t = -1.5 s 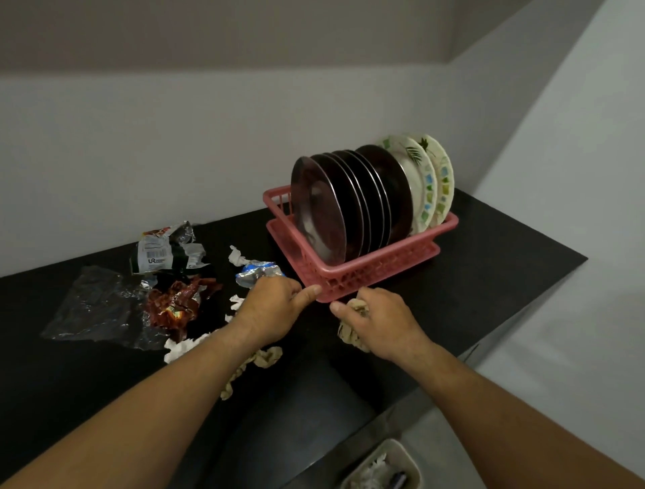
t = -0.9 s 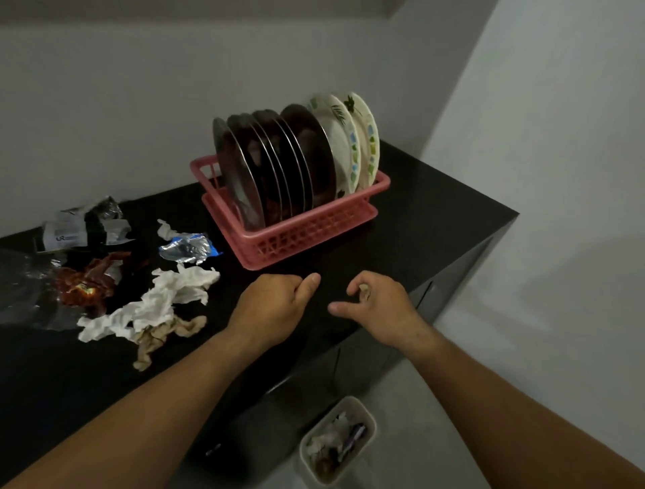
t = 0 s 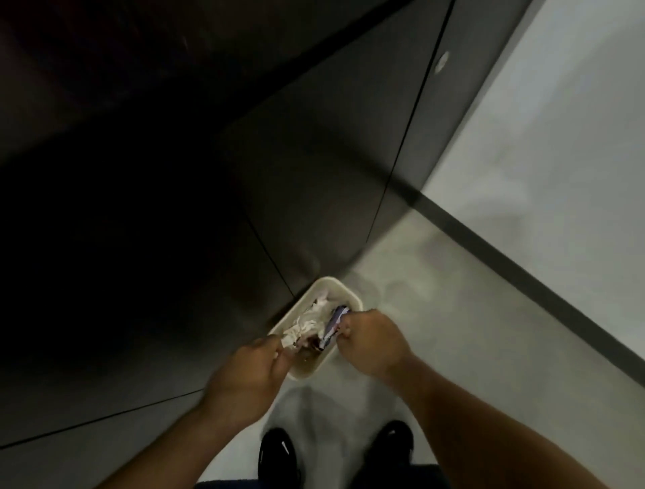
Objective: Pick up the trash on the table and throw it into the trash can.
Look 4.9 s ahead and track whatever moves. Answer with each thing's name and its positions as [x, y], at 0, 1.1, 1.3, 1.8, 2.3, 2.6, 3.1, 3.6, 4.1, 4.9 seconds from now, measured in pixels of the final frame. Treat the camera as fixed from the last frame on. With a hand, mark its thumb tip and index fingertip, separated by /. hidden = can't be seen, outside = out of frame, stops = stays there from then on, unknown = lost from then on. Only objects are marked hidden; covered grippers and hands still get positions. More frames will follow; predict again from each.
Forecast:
left hand: [289, 343]/[281, 359] [313, 330]/[316, 329] [317, 336]/[317, 337] [320, 332]/[318, 334] [450, 190]/[374, 188] unknown
right hand: [341, 333]/[342, 332] [332, 322]/[330, 324] [334, 325]/[332, 333] [328, 326]/[325, 329] [434, 166]/[436, 162] unknown

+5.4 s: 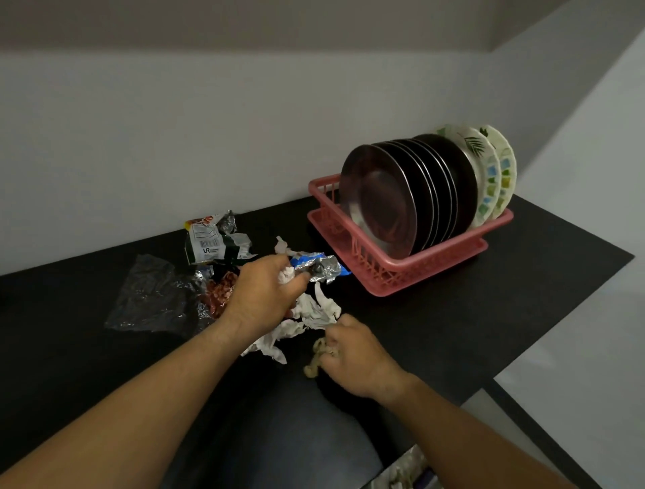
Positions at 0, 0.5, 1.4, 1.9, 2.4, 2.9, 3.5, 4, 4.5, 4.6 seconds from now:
crumpled brown paper: [319, 356] [437, 349] outside hidden hidden hidden hidden hidden hidden hidden
crumpled white tissue: [287, 274] hidden hidden hidden hidden outside outside outside hidden hidden
left hand: [308, 270]/[300, 279] [378, 276]/[357, 313] [624, 414]/[610, 450] [482, 456]/outside [406, 486]/outside [410, 484]/[410, 478] outside [546, 436]/[543, 443] [460, 400]/[464, 410] [413, 374]/[415, 382]
right hand: [323, 355]/[335, 357] [434, 337]/[410, 308] [643, 477]/outside [523, 466]/outside [407, 488]/[410, 487] outside/[412, 488] [444, 481]/[441, 486] [531, 416]/[536, 413] [496, 395]/[502, 391] [459, 375]/[462, 369]

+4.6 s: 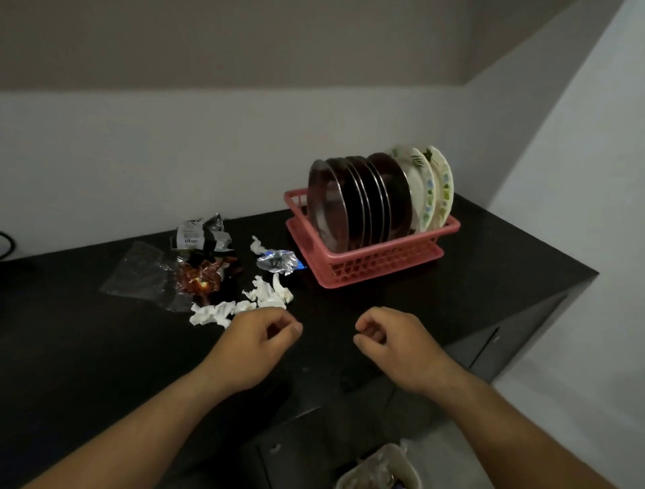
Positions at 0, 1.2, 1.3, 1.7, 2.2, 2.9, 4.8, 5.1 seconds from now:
long crumpled white tissue: [216, 314] [232, 306] [243, 305] [235, 317] [216, 306] hidden hidden outside
crumpled white tissue wad: [267, 293] [268, 310] [273, 313] [276, 329] [277, 287] [300, 298] hidden hidden
left hand: [302, 326]/[304, 333] [234, 296]/[231, 302] [248, 305]/[249, 297] [240, 321]/[240, 313] [233, 299]/[225, 310] [247, 282]/[257, 278] outside [374, 485]/outside
right hand: [352, 338]/[352, 332] [269, 317]/[274, 321] [279, 322]/[280, 323] [260, 336]/[278, 330] [279, 287]/[284, 291] [288, 299]/[293, 303] outside/[411, 471] [377, 483]/[378, 459]

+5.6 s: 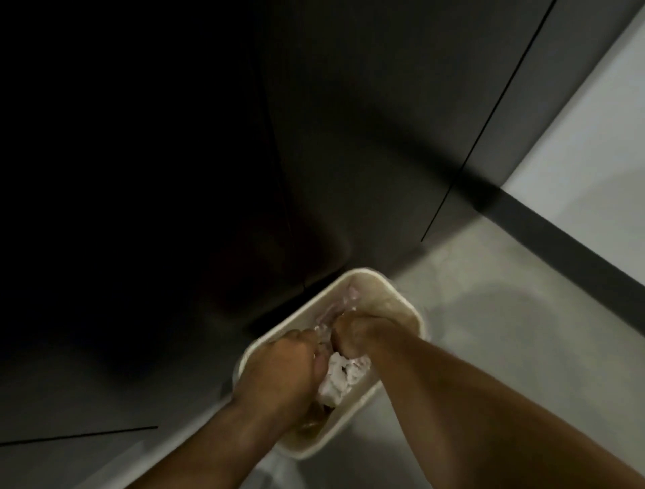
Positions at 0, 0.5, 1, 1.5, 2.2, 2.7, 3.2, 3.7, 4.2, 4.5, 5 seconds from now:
left hand: [332, 349]/[323, 351] [338, 345]/[329, 329] [338, 364]/[334, 345] unknown

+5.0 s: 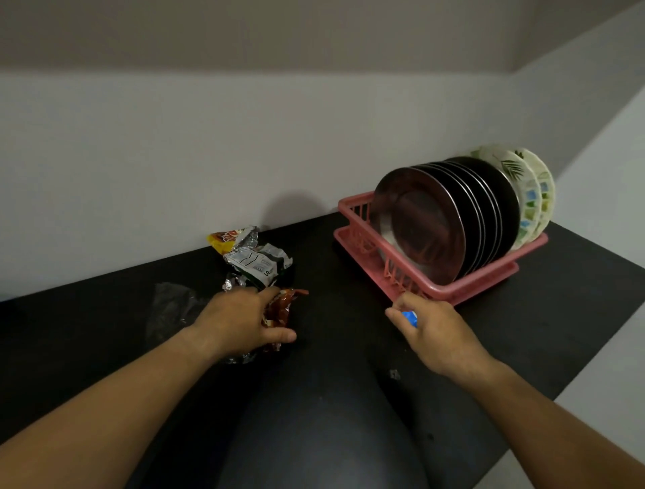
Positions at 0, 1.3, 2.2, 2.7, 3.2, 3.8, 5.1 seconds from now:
blue and silver foil wrapper: [409, 319] [389, 328] [429, 333] [407, 377] [457, 366] outside outside
clear plastic bag: [174, 311] [231, 309] [294, 306] [327, 346] [377, 352] outside outside
red snack wrapper: [278, 311] [212, 319] [323, 268] stops
left hand: [294, 334]/[278, 285] [232, 354]/[223, 344] [296, 304]/[292, 317] [345, 359]/[351, 331] [434, 357]/[403, 390] outside outside
right hand: [384, 311]/[393, 322] [370, 328]/[373, 340] [403, 327]/[419, 348] [392, 377]/[389, 356] [445, 369]/[452, 369] outside outside/[440, 488]

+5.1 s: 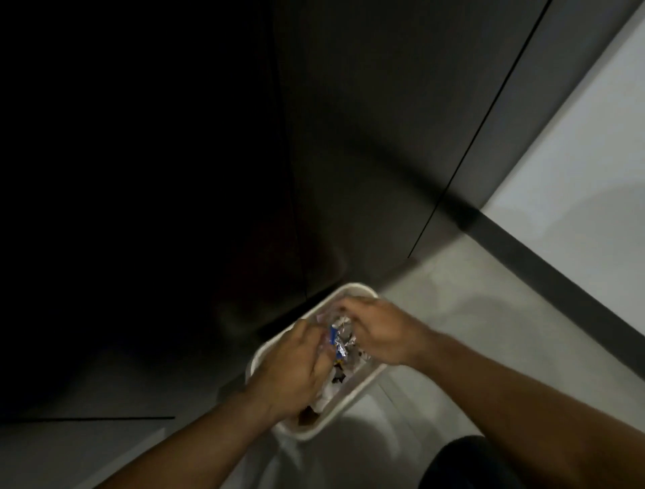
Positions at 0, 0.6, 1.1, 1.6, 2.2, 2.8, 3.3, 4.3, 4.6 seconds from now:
blue and silver foil wrapper: [341, 338] [363, 345] [355, 346] [355, 346] [355, 346] hidden hidden hidden hidden
left hand: [333, 343]/[336, 329] [359, 354]/[359, 338] [341, 342]/[350, 314] [373, 231]/[364, 253] unknown
right hand: [352, 324]/[331, 315] [390, 302]/[372, 302] [389, 292]/[371, 296] [442, 191]/[431, 197] unknown

